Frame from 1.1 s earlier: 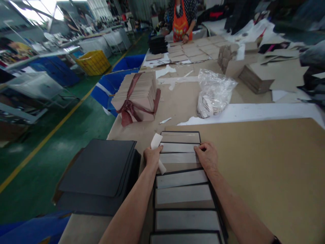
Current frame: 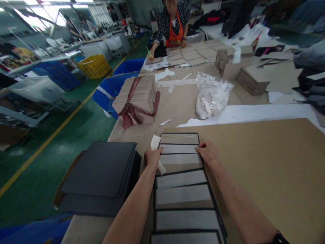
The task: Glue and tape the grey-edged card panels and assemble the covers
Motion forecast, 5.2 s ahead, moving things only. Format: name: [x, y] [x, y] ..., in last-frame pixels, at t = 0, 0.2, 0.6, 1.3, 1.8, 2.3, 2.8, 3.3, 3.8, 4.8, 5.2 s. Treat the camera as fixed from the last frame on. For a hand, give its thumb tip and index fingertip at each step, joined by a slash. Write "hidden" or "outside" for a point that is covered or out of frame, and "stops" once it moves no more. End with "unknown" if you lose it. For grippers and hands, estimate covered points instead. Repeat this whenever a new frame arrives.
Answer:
bunch of white tape strips: [157, 152] [156, 152] [156, 154] [156, 157] [156, 156] [157, 154] [157, 152] [156, 152] [157, 153] [154, 177] [153, 182]
right hand: [197, 147]/[200, 148] [198, 148]/[200, 147] [203, 148]/[202, 146] [195, 148]/[201, 147] [196, 148]/[200, 147] [195, 148]/[199, 147] [195, 148]/[199, 147] [187, 145]/[189, 145] [193, 148]/[197, 149] [203, 168]/[203, 164] [204, 178]/[204, 173]

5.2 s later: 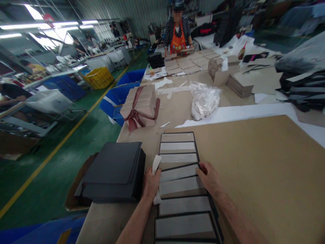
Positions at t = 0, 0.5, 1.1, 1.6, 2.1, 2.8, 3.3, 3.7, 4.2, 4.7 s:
bunch of white tape strips: [156, 174] [175, 183] [177, 187] [172, 182] [181, 186] [172, 180] [169, 181] [172, 182] [158, 147] [158, 136]
white tape strip: hidden hidden [183, 167] [184, 166] [190, 172] [189, 153] [186, 167] [187, 161] [179, 142] [177, 136]
left hand: [158, 168]/[158, 168] [186, 176]/[185, 180] [184, 173]/[182, 175] [181, 170]/[175, 170] [189, 175]/[187, 175] [183, 174]/[179, 172] [165, 161]/[169, 165] [183, 171]/[180, 172] [166, 142]/[163, 144] [164, 136]/[162, 136]
right hand: [198, 168]/[199, 164] [182, 165]/[184, 168] [187, 164]/[191, 168] [190, 161]/[188, 164] [188, 160]/[192, 166] [205, 142]/[204, 145] [192, 155]/[189, 157] [195, 149]/[193, 153] [194, 138]/[195, 141] [190, 135]/[192, 137]

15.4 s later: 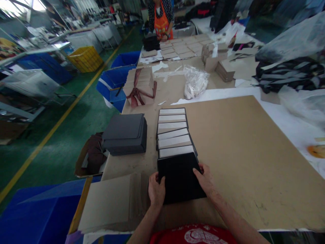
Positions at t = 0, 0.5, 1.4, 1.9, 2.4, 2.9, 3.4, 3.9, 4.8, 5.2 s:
grey-edged card panel with black back: [180, 178] [180, 178] [178, 177] [184, 182] [211, 180] [240, 178] [240, 178] hidden hidden hidden
grey-edged card panel with black back: [176, 150] [176, 150] [176, 150] [176, 150] [176, 150] [178, 166] [200, 170] [234, 177] [238, 175] [242, 177]
left hand: [162, 177]/[159, 173] [161, 177]/[158, 174] [161, 177]/[157, 173] [162, 182]/[156, 177] [160, 173]/[156, 167] [164, 176]/[160, 167] [166, 177]/[159, 170] [208, 186]/[204, 174] [223, 202]/[215, 177] [223, 208]/[216, 178]
right hand: [195, 168]/[197, 165] [194, 166]/[195, 166] [192, 165]/[195, 158] [201, 168]/[200, 165] unknown

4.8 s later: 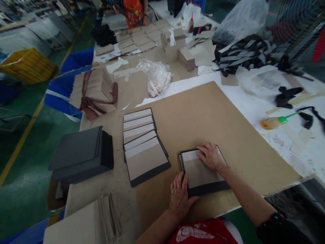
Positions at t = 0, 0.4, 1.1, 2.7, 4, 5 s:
grey-edged card panel with black back: [147, 161] [147, 161] [150, 160] [161, 177] [205, 172] hidden
grey-edged card panel with black back: [140, 140] [140, 140] [140, 140] [140, 140] [143, 155] [203, 172]
left hand: [197, 198]/[187, 175] [197, 204]/[188, 177] [140, 179]/[128, 173] [148, 184]/[145, 176] [136, 168]/[125, 165] [145, 167]/[138, 159]
right hand: [198, 153]/[197, 149] [195, 157]/[193, 152] [164, 160]/[164, 152] [185, 168]/[182, 162] [158, 147]/[161, 144] [181, 154]/[181, 149]

